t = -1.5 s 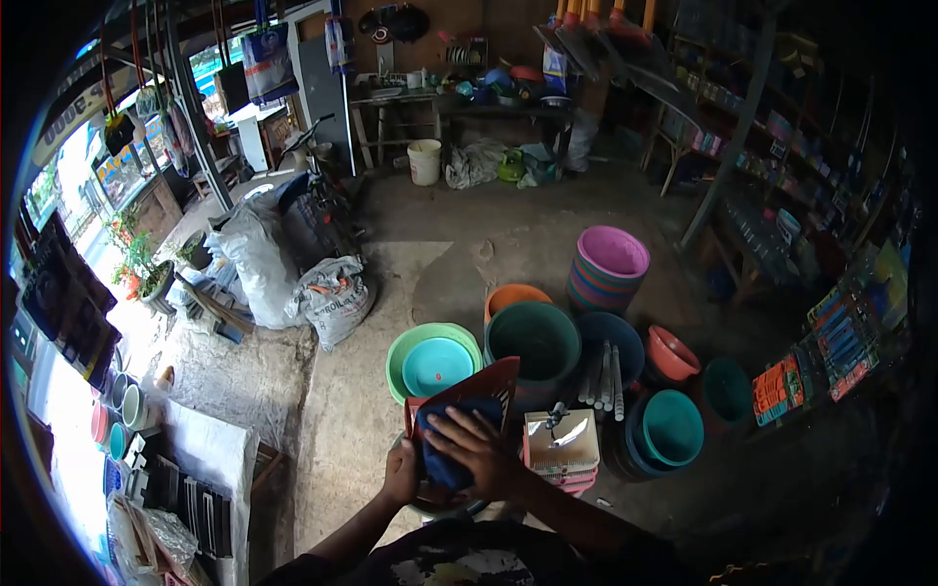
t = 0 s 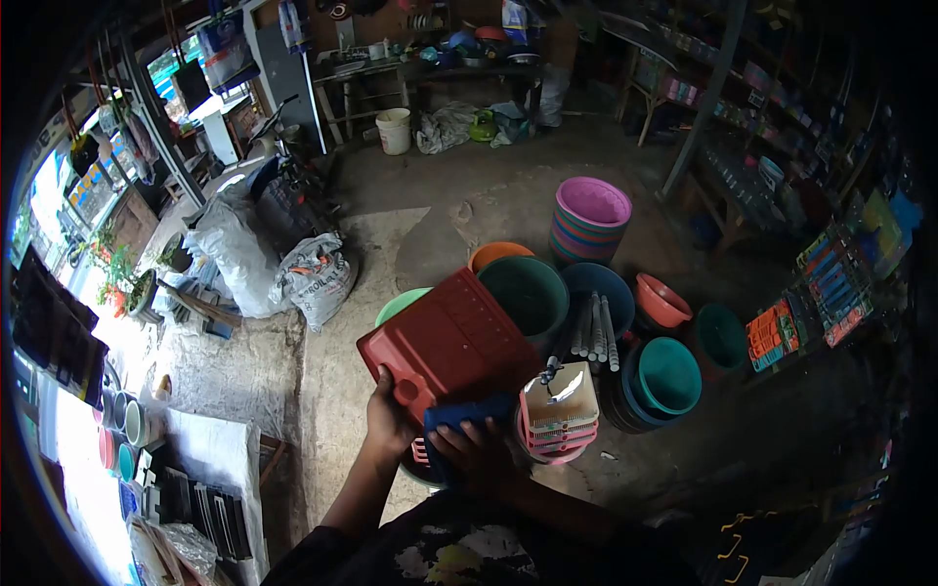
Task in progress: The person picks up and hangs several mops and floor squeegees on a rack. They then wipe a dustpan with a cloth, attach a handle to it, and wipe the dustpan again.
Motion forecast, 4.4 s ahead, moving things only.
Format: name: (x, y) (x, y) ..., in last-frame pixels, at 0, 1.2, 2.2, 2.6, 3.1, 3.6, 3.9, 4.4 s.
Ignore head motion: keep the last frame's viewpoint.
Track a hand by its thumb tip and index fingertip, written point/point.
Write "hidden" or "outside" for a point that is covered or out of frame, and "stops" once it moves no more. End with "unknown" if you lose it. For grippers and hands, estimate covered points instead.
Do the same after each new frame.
red plastic dustpan: (447, 346) (456, 385) (429, 417) (457, 416) (487, 381) (482, 380) (479, 368) (478, 350)
dark blue cloth: (466, 418) (507, 388) (482, 421) (517, 434) (590, 391) (599, 344) (603, 342) (623, 448)
white dustpan handle: hidden hidden hidden hidden hidden (609, 319) (610, 317) (621, 354)
left hand: (383, 368)/(415, 362) (391, 406)/(419, 397) (438, 458)/(435, 455) (406, 431)/(392, 418) (475, 433)/(479, 424) (481, 427)/(482, 421) (481, 425)/(484, 419) (464, 411)/(470, 403)
right hand: (449, 469)/(433, 436) (482, 419)/(491, 379) (463, 424)/(474, 407) (502, 441)/(512, 421) (583, 376)/(597, 374) (595, 346)/(604, 346) (595, 343)/(609, 343) (637, 444)/(652, 440)

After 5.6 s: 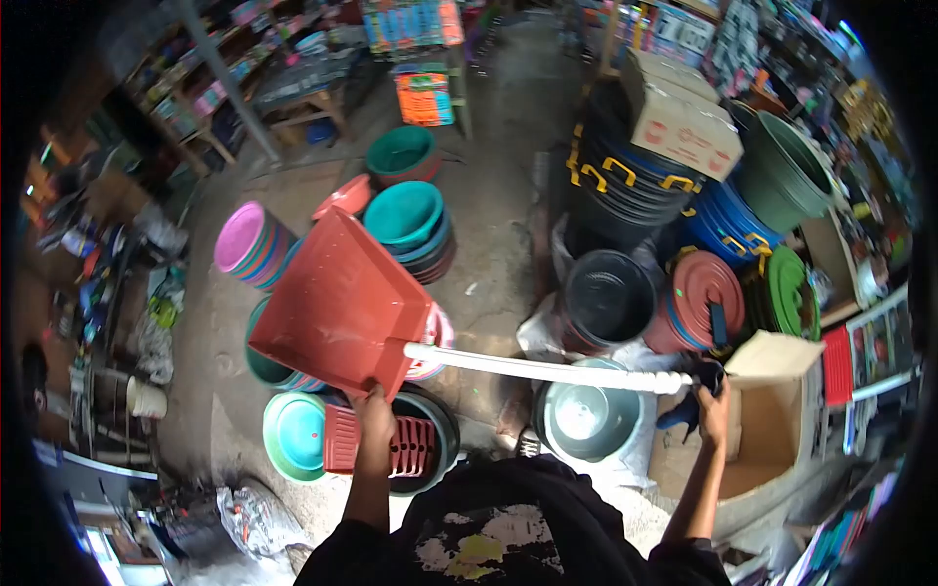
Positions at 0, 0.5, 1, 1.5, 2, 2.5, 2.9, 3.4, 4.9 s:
red plastic dustpan: (344, 308) (384, 296) (389, 281) (367, 282) (411, 311) (446, 340) (361, 347) (315, 474) outside
dark blue cloth: (692, 397) (707, 426) (708, 431) (685, 421) (652, 379) (489, 420) (463, 435) (502, 372) outside
white dustpan handle: (550, 371) (582, 388) (587, 388) (567, 381) (557, 413) (524, 447) (499, 435) (422, 437) outside
left hand: (382, 387)/(357, 366) (426, 388)/(388, 357) (439, 386)/(413, 351) (418, 384)/(390, 352) (432, 399)/(401, 370) (436, 427)/(416, 403) (354, 427)/(328, 412) (331, 530)/(312, 536) outside
right hand: (698, 390)/(703, 366) (724, 407)/(723, 403) (732, 415)/(728, 408) (706, 402)/(703, 399) (629, 412)/(650, 371) (460, 422)/(470, 408) (480, 441)/(483, 422) (495, 395)/(480, 366) outside

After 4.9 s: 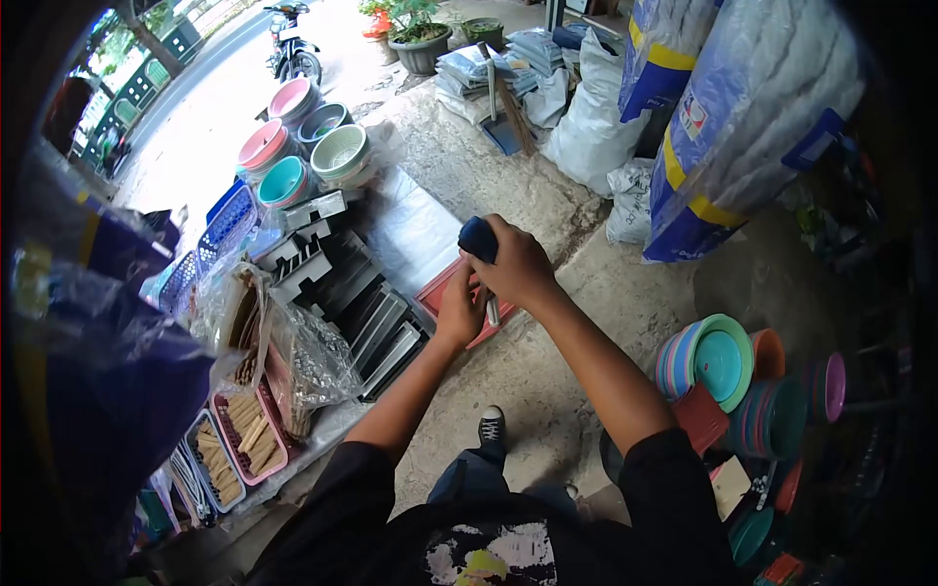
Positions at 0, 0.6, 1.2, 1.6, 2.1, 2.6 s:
red plastic dustpan: (457, 300) (438, 287) (456, 274) stops
dark blue cloth: (478, 239) (465, 227) (526, 276) (639, 506) (663, 543) (678, 475)
white dustpan handle: (491, 303) (474, 280) (466, 261) stops
left hand: (488, 288)/(480, 260) (475, 264)/(469, 253) (481, 283)/(457, 250) (572, 457)/(574, 427) (650, 486)/(658, 468) (675, 439)/(674, 423)
right hand: (471, 253)/(484, 229) (462, 246)/(475, 221) (524, 288)/(533, 264) (637, 507)/(644, 499) (666, 539)/(672, 537) (685, 472)/(689, 474)

